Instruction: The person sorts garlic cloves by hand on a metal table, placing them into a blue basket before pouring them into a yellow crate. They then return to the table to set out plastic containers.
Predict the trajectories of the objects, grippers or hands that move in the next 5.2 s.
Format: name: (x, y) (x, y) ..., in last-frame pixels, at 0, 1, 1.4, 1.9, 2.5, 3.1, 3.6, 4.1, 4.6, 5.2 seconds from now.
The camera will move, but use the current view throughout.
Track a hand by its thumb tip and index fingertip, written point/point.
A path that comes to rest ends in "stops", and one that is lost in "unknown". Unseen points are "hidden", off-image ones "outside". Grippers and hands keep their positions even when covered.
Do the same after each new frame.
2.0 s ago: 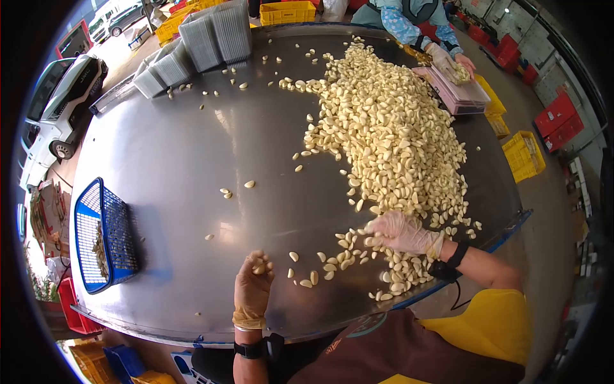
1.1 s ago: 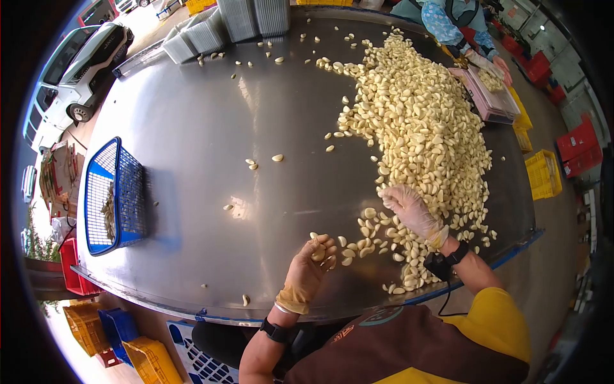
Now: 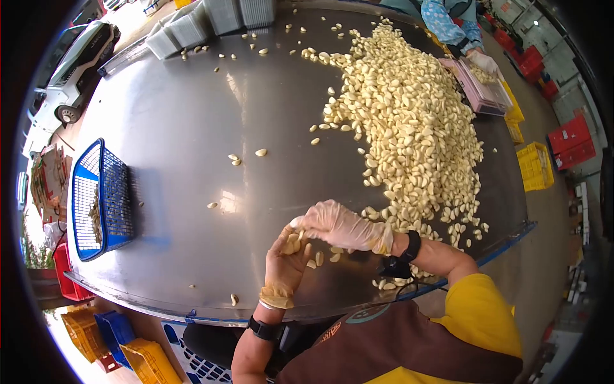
handful of garlic cloves: (294, 244) (329, 278) (349, 282) (368, 277) (304, 282) hidden hidden hidden hidden hidden
left hand: (284, 235)/(294, 224) (320, 268)/(331, 263) (341, 271)/(350, 266) (361, 264)/(375, 262) (288, 273)/(303, 267) (93, 209)/(84, 201) (173, 259)/(166, 251) (268, 294)/(271, 289) (250, 289)/(251, 286) (420, 240)/(425, 233)
right hand: (308, 232)/(298, 225) (389, 232)/(390, 230) (384, 235)/(383, 233) (404, 266)/(399, 262) (348, 266)/(340, 250) (343, 205)/(341, 178) (239, 157)/(231, 142) (300, 250)/(288, 227) (301, 288)/(278, 277) (457, 232)/(455, 228)

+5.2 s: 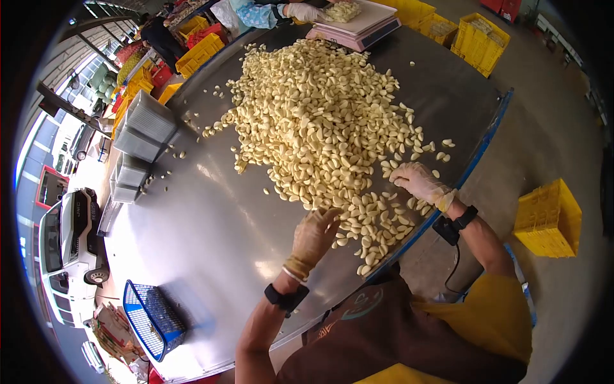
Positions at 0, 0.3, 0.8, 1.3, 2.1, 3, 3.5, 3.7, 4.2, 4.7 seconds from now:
handful of garlic cloves: hidden hidden hidden hidden hidden (292, 263) (288, 275) (295, 259) (278, 227) (275, 229)
pile of peeled garlic cloves: (312, 120) (312, 120) (312, 120) (312, 120) (312, 113) (304, 109) (303, 112) (304, 109) (288, 106) (285, 100)
left hand: (339, 223)/(341, 213) (362, 180)/(363, 170) (348, 213)/(349, 211) (343, 234)/(350, 230) (329, 229)/(337, 224) (283, 255)/(284, 251) (279, 271)/(280, 265) (285, 253)/(288, 247) (267, 221)/(269, 215) (265, 226)/(268, 218)
right hand: (396, 181)/(393, 178) (395, 190)/(396, 188) (399, 199)/(389, 199) (392, 203)/(391, 201) (327, 165)/(307, 158) (353, 238)/(325, 244) (387, 227)/(385, 225) (350, 168)/(347, 172) (317, 197)/(291, 188) (289, 146)/(282, 150)

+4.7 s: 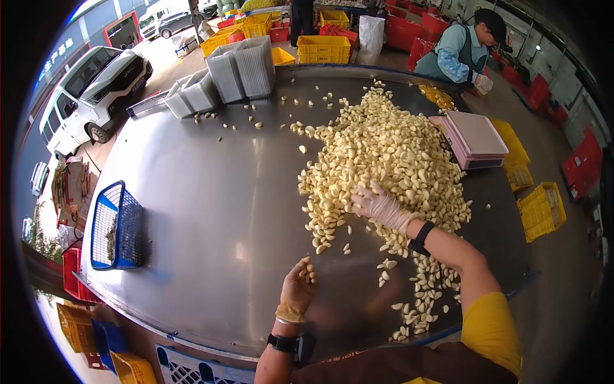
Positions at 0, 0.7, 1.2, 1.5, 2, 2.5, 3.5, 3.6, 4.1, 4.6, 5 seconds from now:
handful of garlic cloves: (307, 273) (311, 273) (291, 272) (296, 270) (316, 275) (320, 277) (301, 271) (293, 269) (290, 268) (326, 278) (300, 306)
pile of peeled garlic cloves: (386, 165) (390, 174) (395, 174) (390, 167) (389, 170) stops
left hand: (300, 263)/(308, 259) (304, 264)/(311, 259) (284, 262)/(287, 256) (288, 261)/(292, 257) (310, 265)/(316, 261) (317, 267)/(324, 264) (293, 261)/(301, 256) (283, 258)/(291, 252) (279, 262)/(285, 255) (322, 266)/(329, 262) (299, 292)/(305, 288)
right hand: (364, 209)/(356, 207) (382, 284)/(366, 276) (306, 264)/(292, 251) (358, 173)/(350, 165) (468, 259)/(477, 254) (430, 194)/(443, 194) (309, 179)/(313, 175) (299, 205)/(298, 199) (280, 257)/(273, 247) (417, 325)/(418, 329) (460, 279)/(466, 276)

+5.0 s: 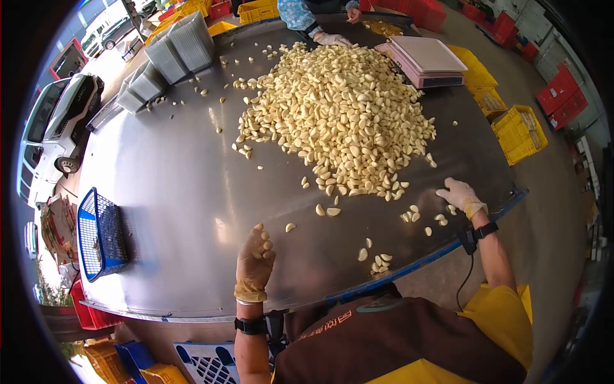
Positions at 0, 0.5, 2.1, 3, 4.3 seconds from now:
blue plastic basket: (101, 235) (101, 235) (101, 235) (101, 235) (108, 223)
handful of garlic cloves: (261, 247) (341, 246) hidden hidden hidden
pile of peeled garlic cloves: (338, 112) (342, 108) (201, 176) (201, 176) hidden
left hand: (255, 231)/(261, 227) (331, 234)/(339, 228) unknown
right hand: (434, 195)/(441, 192) (372, 176)/(371, 166) unknown

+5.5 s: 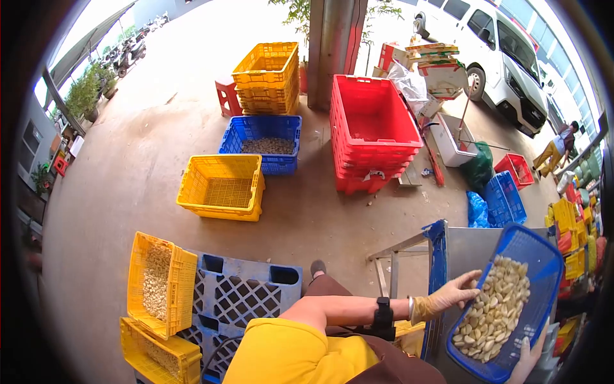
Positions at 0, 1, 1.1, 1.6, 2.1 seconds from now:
blue plastic basket: (505, 303) (262, 130) (261, 130) (260, 123) (263, 127)
left hand: (476, 294)/(479, 276) (239, 113)/(241, 112) (240, 110)/(242, 111) (241, 109)/(240, 116) (246, 112)/(244, 120)
right hand: (536, 334)/(541, 321) (281, 117)/(283, 116) (278, 118)/(279, 121) (274, 115)/(275, 120) (277, 127)/(279, 133)

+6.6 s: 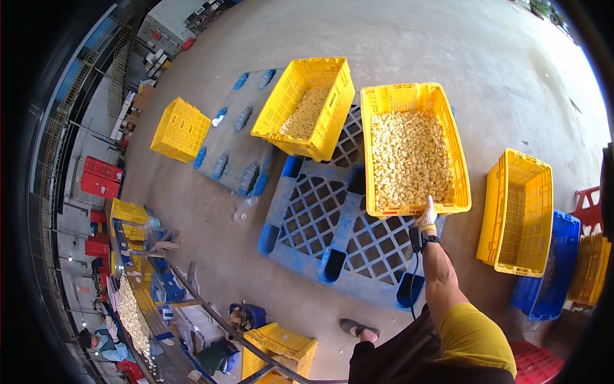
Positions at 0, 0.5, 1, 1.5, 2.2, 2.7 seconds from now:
yellow crate of garlic: (413, 151) (398, 174) (367, 255) (287, 272) hidden hidden
left hand: outside/(292, 382) outside outside outside (149, 374)/(144, 378) outside
right hand: (430, 195)/(429, 198) (408, 217)/(403, 215) (375, 300)/(364, 297) (296, 290)/(289, 281) (161, 229)/(158, 223) (116, 316)/(114, 318)

